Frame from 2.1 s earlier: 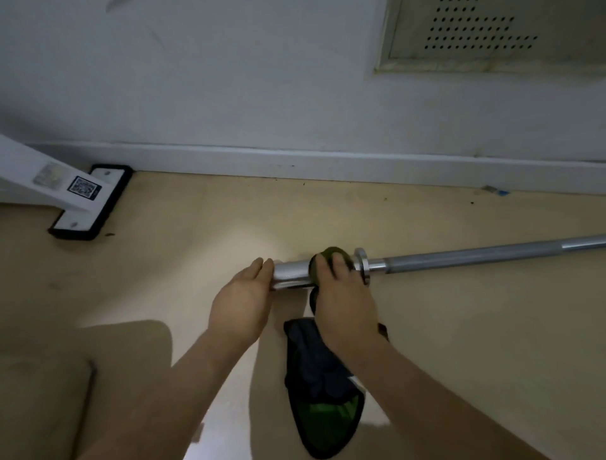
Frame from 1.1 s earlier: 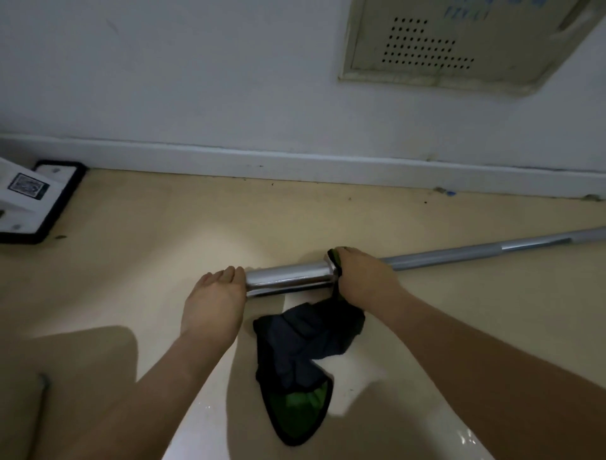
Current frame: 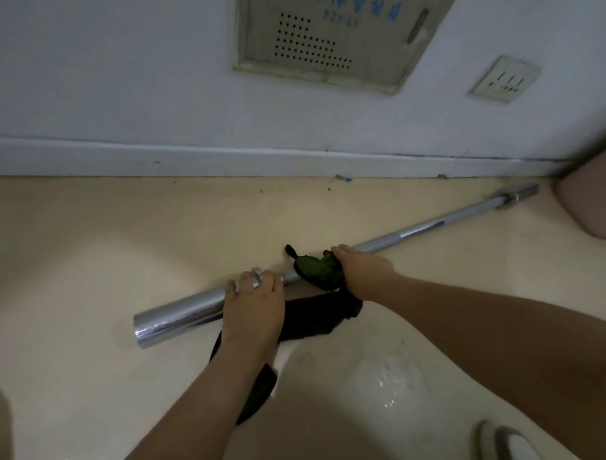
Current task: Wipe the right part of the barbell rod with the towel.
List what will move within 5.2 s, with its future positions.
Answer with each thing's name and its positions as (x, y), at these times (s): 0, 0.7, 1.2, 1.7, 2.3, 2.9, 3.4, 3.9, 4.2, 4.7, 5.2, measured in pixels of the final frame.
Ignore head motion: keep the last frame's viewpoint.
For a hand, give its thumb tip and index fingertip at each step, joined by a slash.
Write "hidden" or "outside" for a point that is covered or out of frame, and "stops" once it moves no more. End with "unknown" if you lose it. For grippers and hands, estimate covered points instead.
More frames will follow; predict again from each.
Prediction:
dark grey and green towel: (308, 313) (311, 320) (406, 252) (478, 259) (481, 279) (554, 283) (564, 312) (557, 314) (561, 300) (566, 300) (565, 298)
steel barbell rod: (412, 231) (421, 230) (443, 225) (422, 248) (437, 262) (487, 256) (504, 289) (515, 295) (530, 292) (592, 265) (592, 257)
left hand: (259, 319)/(265, 288) (269, 311)/(269, 282) (406, 283)/(404, 270) (465, 233)/(453, 214) (467, 256)/(468, 239) (481, 267)/(481, 260) (496, 295)/(500, 293) (551, 285)/(562, 267) (559, 285)/(570, 266) (564, 272)/(555, 268) (571, 269)/(561, 263)
right hand: (349, 278)/(335, 249) (369, 266)/(344, 257) (420, 232)/(406, 229) (503, 236)/(494, 230) (495, 242)/(484, 227) outside (602, 276)/(593, 263) (581, 278)/(569, 266) outside/(588, 263) (583, 278)/(562, 264) (580, 278)/(567, 254)

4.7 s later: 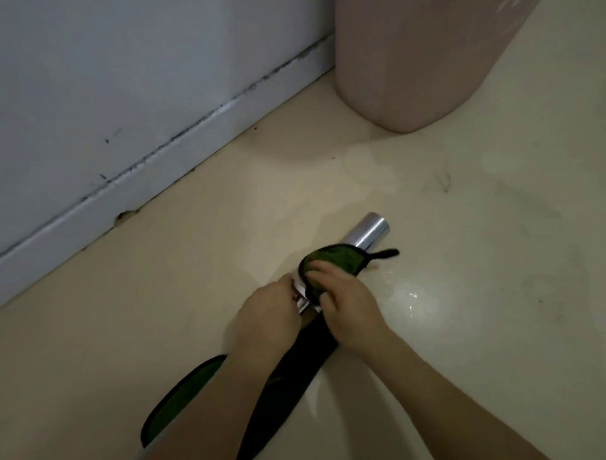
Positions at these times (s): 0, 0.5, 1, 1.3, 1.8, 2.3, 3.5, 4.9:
dark grey and green towel: (298, 365) (291, 367) (301, 355) (297, 356) (294, 324) (286, 318) (273, 337) (272, 334)
steel barbell rod: (362, 235) (349, 226) (164, 374) (153, 377) (161, 332) (261, 212) (85, 389) (79, 345)
left hand: (299, 297)/(295, 289) (306, 288)/(294, 280) (286, 275)/(276, 262) (284, 277)/(270, 249) (282, 259)/(261, 228) (255, 231)/(247, 222) (234, 288)/(232, 289) (204, 252)/(215, 237)
right hand: (325, 294)/(306, 272) (326, 292)/(302, 255) (334, 246)/(318, 214) (320, 258)/(300, 221) (306, 221)/(318, 174) (292, 207)/(285, 173) (244, 243)/(243, 238) (248, 247)/(251, 202)

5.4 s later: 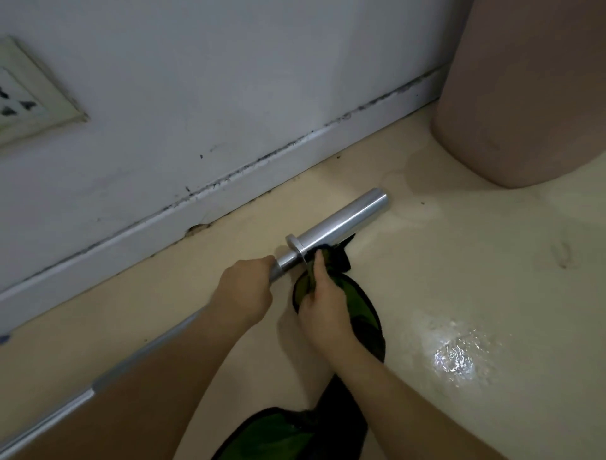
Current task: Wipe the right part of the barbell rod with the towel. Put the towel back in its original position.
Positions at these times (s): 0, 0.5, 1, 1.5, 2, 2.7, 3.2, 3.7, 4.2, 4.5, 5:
dark grey and green towel: (336, 408) (319, 431) (321, 425) (333, 414) (335, 453) hidden hidden hidden hidden hidden hidden
steel barbell rod: (114, 375) (76, 408) (46, 429) (50, 442) stops
left hand: (262, 276)/(273, 267) (207, 336)/(219, 317) (205, 325)/(218, 303) (225, 370)/(232, 313) (338, 424)/(337, 386) unknown
right hand: (307, 291)/(320, 247) (270, 279)/(262, 252) (275, 301)/(257, 269) (312, 279)/(300, 228) (344, 281)/(320, 242) (80, 411)/(183, 306) unknown

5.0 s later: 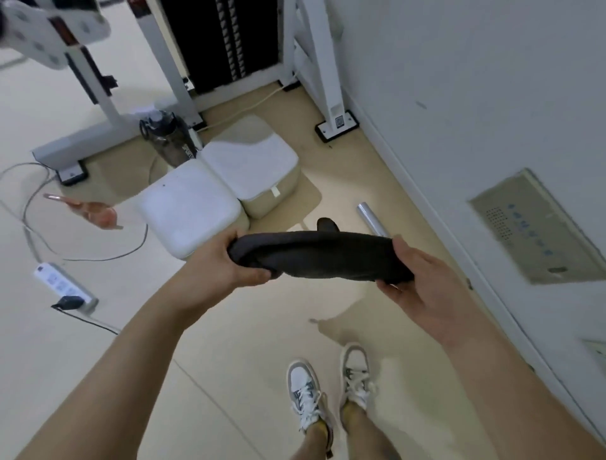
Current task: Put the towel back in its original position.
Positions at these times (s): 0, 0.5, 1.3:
dark grey and green towel: (322, 256) (244, 169) (252, 66)
left hand: (270, 275)/(260, 256) (198, 149)/(191, 159) (209, 63)/(212, 49)
right hand: (392, 241)/(379, 247) (311, 144)/(301, 146) (299, 74)/(294, 61)

